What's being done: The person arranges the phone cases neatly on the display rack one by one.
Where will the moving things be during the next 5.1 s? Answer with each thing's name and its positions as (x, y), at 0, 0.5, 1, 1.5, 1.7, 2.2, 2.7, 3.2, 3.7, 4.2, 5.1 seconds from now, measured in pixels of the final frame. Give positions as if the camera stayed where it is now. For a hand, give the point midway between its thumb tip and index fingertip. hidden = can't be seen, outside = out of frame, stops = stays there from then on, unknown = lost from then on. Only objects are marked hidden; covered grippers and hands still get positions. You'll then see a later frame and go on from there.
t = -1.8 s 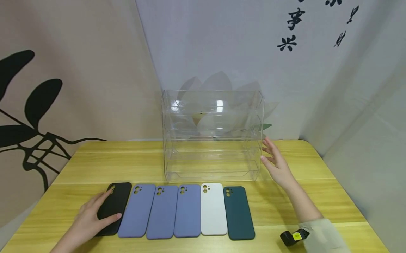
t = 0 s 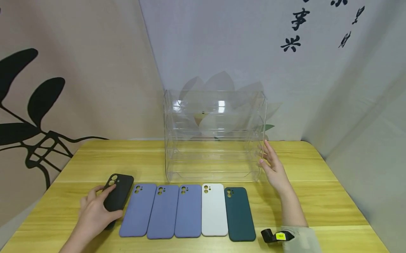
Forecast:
black phone case: (114, 200) (127, 185) (151, 159) (178, 130) (184, 119) (193, 100) (195, 101) (196, 108) (200, 112) stops
left hand: (115, 198) (128, 184) (151, 162) (179, 135) (186, 123) (196, 104) (197, 102) (199, 108) (202, 112) (199, 113) (188, 127)

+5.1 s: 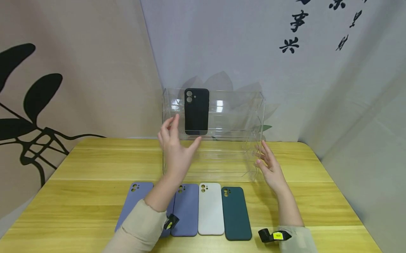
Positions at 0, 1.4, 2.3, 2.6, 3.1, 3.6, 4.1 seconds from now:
lavender phone case: (131, 202) (131, 202) (136, 207) (136, 206) (134, 208) (133, 204) (140, 191)
left hand: (186, 126) (138, 187) (139, 197) (138, 198) (137, 198) (134, 193) (142, 183)

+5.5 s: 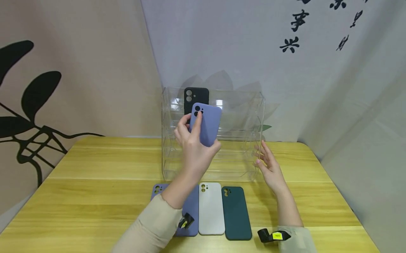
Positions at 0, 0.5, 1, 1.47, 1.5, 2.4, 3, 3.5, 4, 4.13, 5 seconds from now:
lavender phone case: (204, 130) (219, 111) (227, 102) (230, 105) (231, 105) (227, 111) stops
left hand: (204, 126) (221, 105) (229, 96) (232, 99) (232, 99) (228, 105) (228, 113) (221, 136) (196, 158) (190, 164) (163, 194)

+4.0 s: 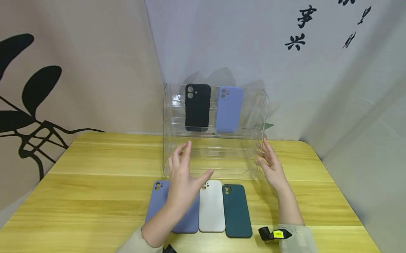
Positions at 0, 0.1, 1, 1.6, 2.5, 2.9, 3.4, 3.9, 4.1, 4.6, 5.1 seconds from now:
lavender phone case: (158, 201) (158, 201) (158, 201) (162, 206) (159, 208) (159, 195) (171, 171) (186, 144) (191, 134) (197, 122) (197, 127)
left hand: (198, 156) (191, 162) (164, 191) (162, 194) (158, 195) (159, 181) (171, 161) (187, 135) (191, 126) (197, 115) (196, 119)

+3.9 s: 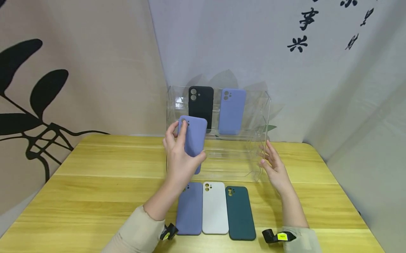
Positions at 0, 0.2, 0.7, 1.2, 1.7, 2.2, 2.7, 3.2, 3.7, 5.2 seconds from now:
lavender phone case: (190, 144) (194, 135) (201, 123) (200, 128) (200, 132) stops
left hand: (190, 136) (194, 127) (200, 116) (199, 121) (199, 126) (200, 128) (199, 132) (196, 150) (189, 175) (189, 197)

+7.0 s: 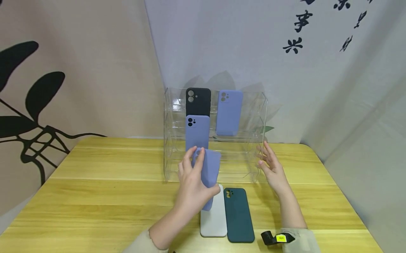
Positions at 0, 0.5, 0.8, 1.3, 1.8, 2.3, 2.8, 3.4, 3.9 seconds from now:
lavender phone case: (204, 179) (220, 148) (226, 133) (229, 130) (228, 132) (229, 133) (228, 137) stops
left hand: (206, 166) (222, 138) (229, 124) (230, 119) (229, 122) (230, 125) (228, 129) (226, 138) (219, 156)

